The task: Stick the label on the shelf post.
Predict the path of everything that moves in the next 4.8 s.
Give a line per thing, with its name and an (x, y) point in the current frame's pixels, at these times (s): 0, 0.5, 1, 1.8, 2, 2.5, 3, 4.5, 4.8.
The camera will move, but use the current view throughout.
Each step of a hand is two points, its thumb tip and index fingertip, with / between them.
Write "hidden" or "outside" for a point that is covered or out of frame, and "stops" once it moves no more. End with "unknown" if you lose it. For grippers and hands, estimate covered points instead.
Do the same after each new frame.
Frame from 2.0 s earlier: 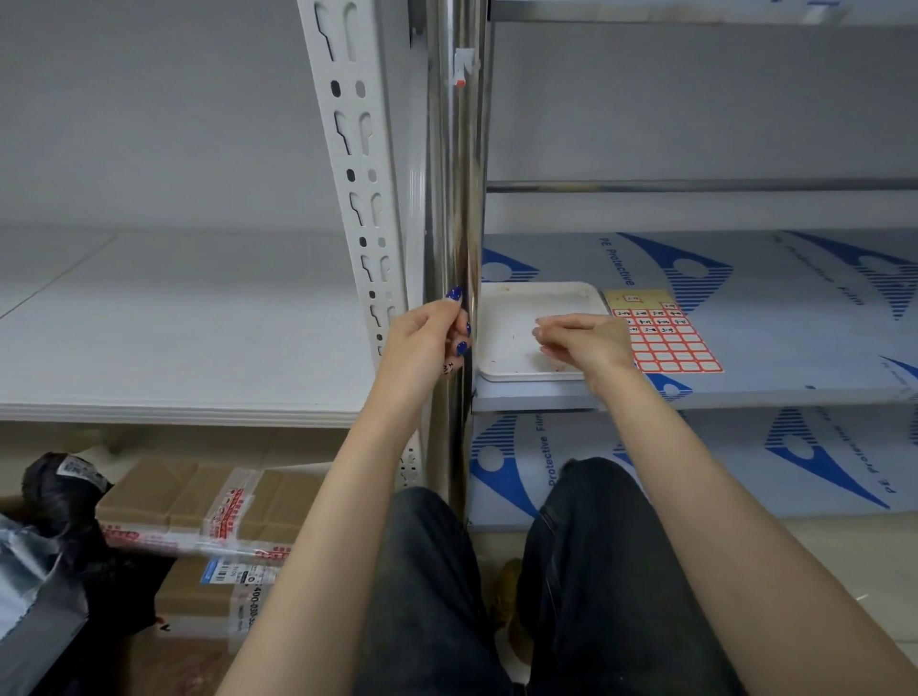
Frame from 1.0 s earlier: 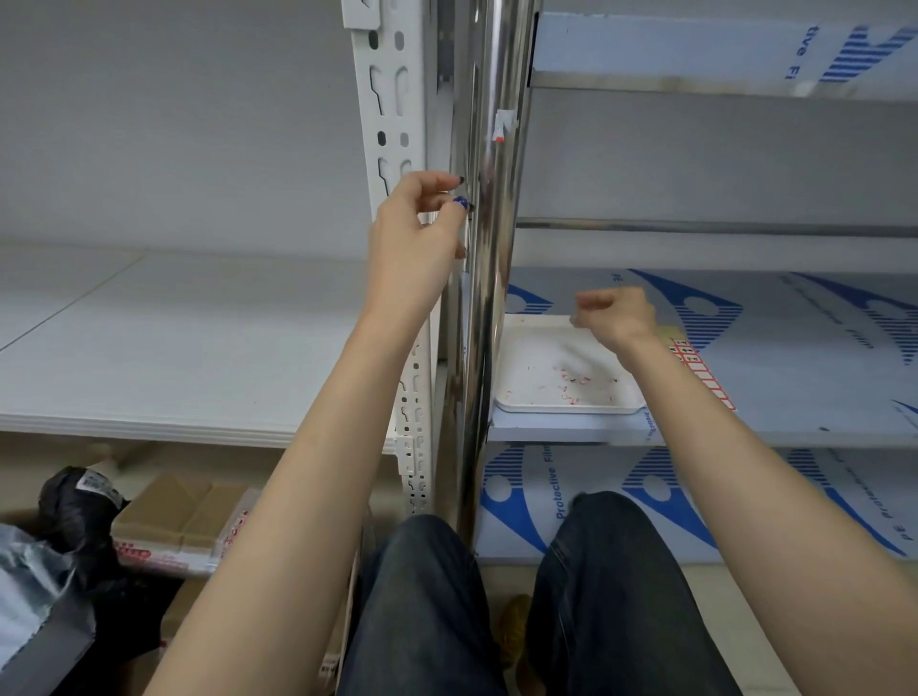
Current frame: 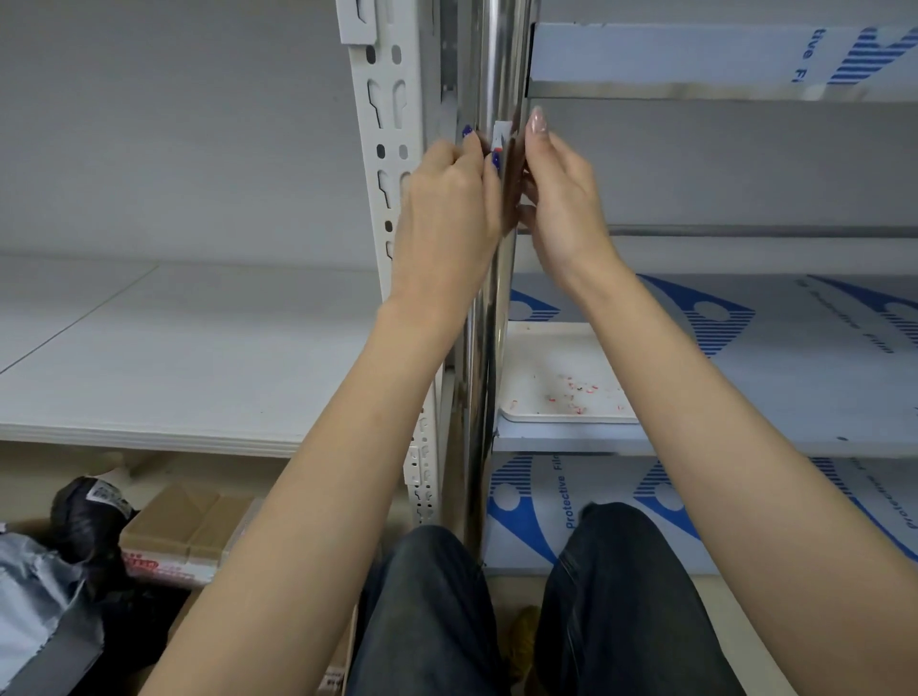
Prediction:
left hand: (481, 142)/(475, 160) (488, 141)/(472, 180) (464, 191)/(475, 205) (468, 167)/(475, 191) (466, 162)/(470, 191) (477, 145)/(476, 156) (453, 159)/(466, 164) (468, 158)/(473, 157) (461, 149)/(468, 141)

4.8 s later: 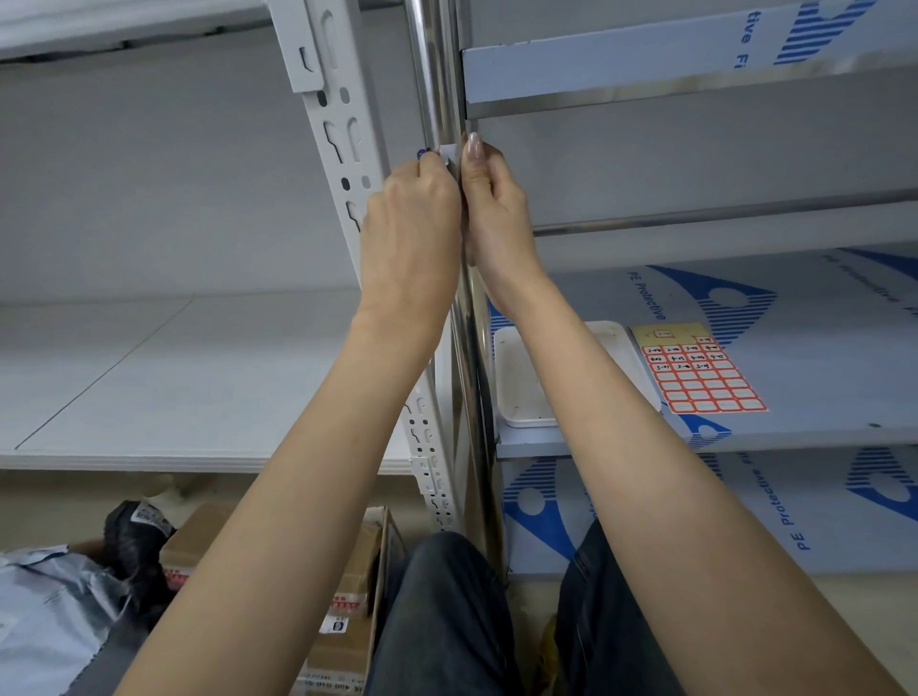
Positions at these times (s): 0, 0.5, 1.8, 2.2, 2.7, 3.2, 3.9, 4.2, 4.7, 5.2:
left hand: (412, 176)/(423, 165) (437, 165)/(437, 166) (444, 149)/(421, 154) (440, 154)/(428, 162) (437, 148)/(431, 160) (420, 163)/(422, 175) (430, 238)/(438, 250) (458, 305)/(463, 316) (498, 358)/(510, 355) (503, 380)/(513, 381)
right hand: (463, 139)/(435, 155) (463, 142)/(437, 153) (468, 151)/(442, 153) (467, 144)/(445, 153) (467, 146)/(448, 155) (469, 145)/(448, 154) (456, 234)/(443, 235) (464, 294)/(450, 291) (508, 334)/(504, 336) (516, 376)/(511, 365)

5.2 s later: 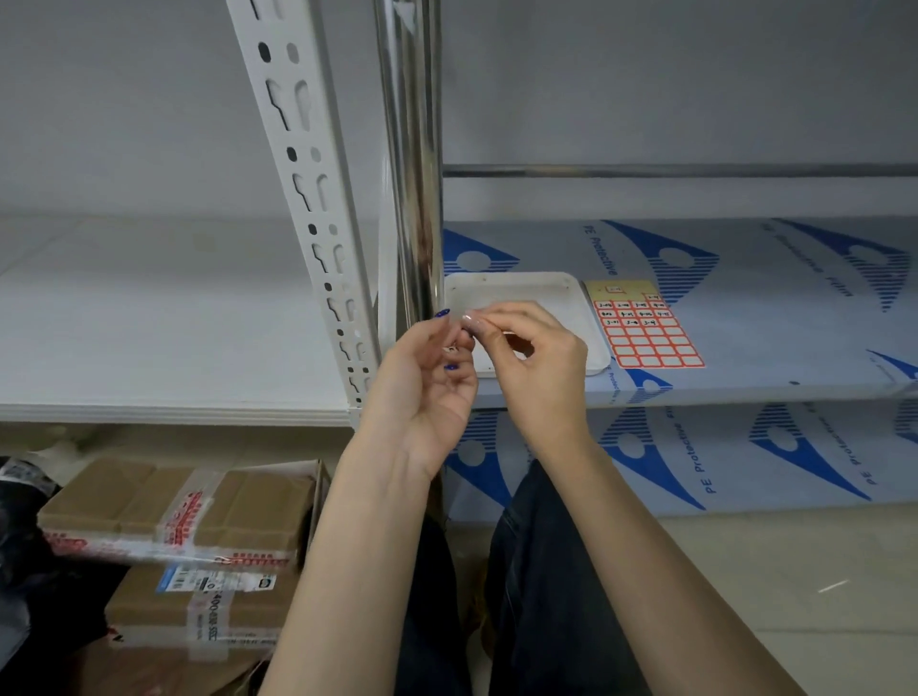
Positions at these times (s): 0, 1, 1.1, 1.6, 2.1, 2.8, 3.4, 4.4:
left hand: (458, 322)/(469, 323) (341, 148)/(383, 129) (345, 95)/(373, 65) outside/(385, 30) (365, 25)/(408, 42) (449, 114)/(405, 61) (436, 124)/(401, 67) (427, 123)/(397, 64)
right hand: (473, 319)/(467, 306) (560, 272)/(550, 291) (573, 261)/(564, 250) (522, 168)/(509, 197) (435, 11)/(412, 27) (401, 1)/(424, 67) outside/(425, 77) (412, 9)/(427, 82)

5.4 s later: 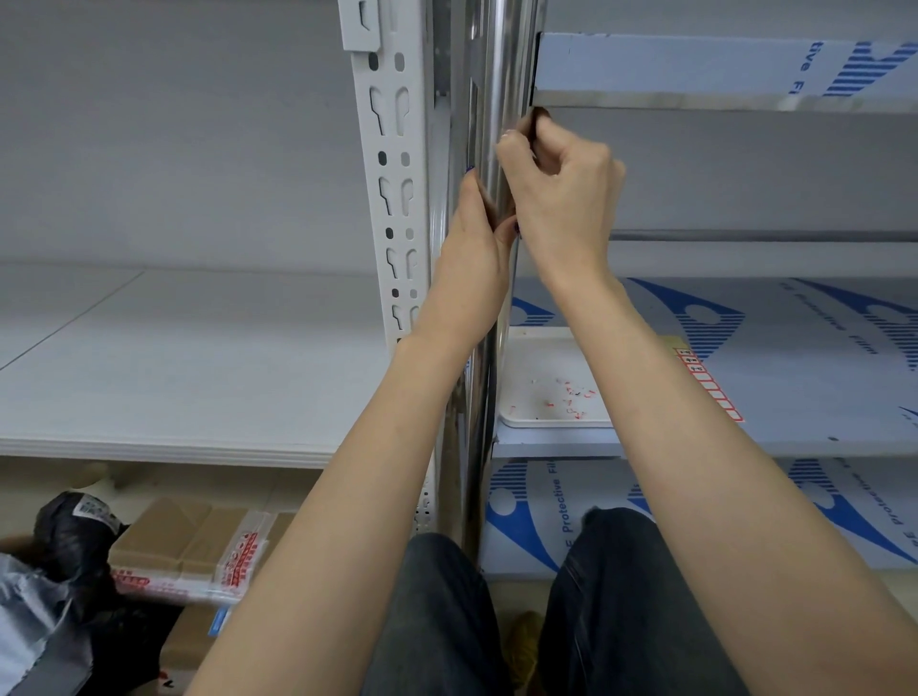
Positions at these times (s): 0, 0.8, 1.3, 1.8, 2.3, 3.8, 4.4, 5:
left hand: (509, 210)/(485, 166) (511, 216)/(479, 176) (506, 219)/(481, 185) (508, 218)/(472, 173) (493, 147)/(491, 139) (489, 136)/(478, 137) (484, 141)/(485, 152) (490, 145)/(479, 146)
right hand: (510, 137)/(512, 179) (531, 141)/(506, 178) (510, 134)/(498, 168) (511, 139)/(501, 161) (549, 118)/(507, 138) (545, 130)/(513, 141) stops

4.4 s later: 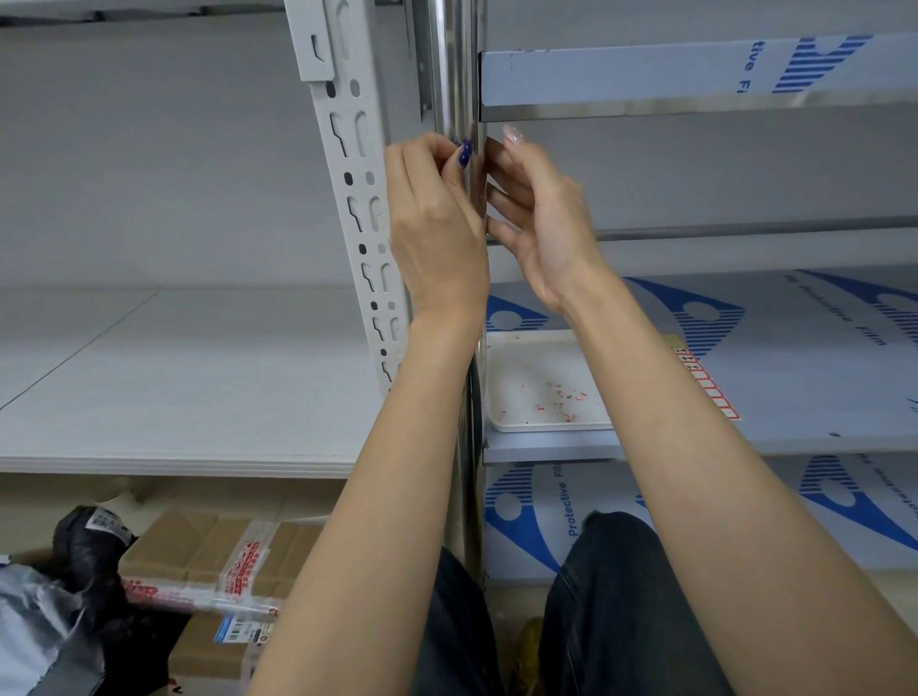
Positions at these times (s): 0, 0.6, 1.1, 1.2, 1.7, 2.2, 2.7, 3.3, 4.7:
torn white label sticker: (458, 149) (460, 153) (460, 149) (461, 151) (463, 153) (462, 150) (464, 159) (463, 155) (471, 255)
left hand: (438, 158)/(442, 168) (445, 162)/(435, 163) (435, 163)/(441, 170) (437, 170)/(441, 177) (447, 163)/(445, 158) (441, 164)/(446, 162) (446, 174)/(446, 170) (442, 175)/(446, 170) (441, 281)/(483, 273)
right hand: (498, 144)/(467, 155) (497, 145)/(469, 158) (498, 147)/(470, 156) (499, 146)/(473, 159) (496, 150)/(468, 159) (497, 147)/(473, 156) (498, 150)/(468, 160) (500, 147)/(473, 156) (486, 254)/(474, 256)

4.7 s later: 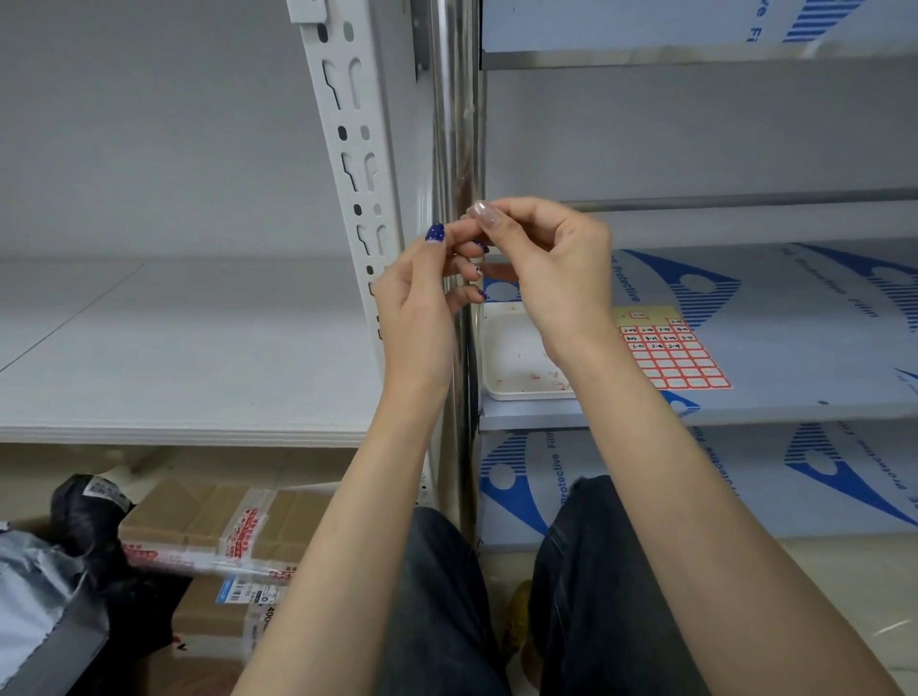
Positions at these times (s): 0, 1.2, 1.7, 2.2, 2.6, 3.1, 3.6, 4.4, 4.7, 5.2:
left hand: (439, 240)/(483, 231) (438, 108)/(434, 79) (459, 107)/(443, 112) (460, 111)/(446, 103) (459, 128)/(450, 91) (460, 120)/(452, 98) (444, 143)/(430, 82) (507, 198)/(443, 130) (498, 182)/(443, 131) (463, 130)/(443, 100)
right hand: (486, 211)/(474, 214) (563, 234)/(549, 267) (495, 109)/(465, 102) (492, 103)/(464, 109) (492, 106)/(465, 113) (491, 110)/(466, 112) (494, 116)/(469, 118) (507, 182)/(502, 192) (536, 192)/(539, 206) (571, 253)/(578, 244)

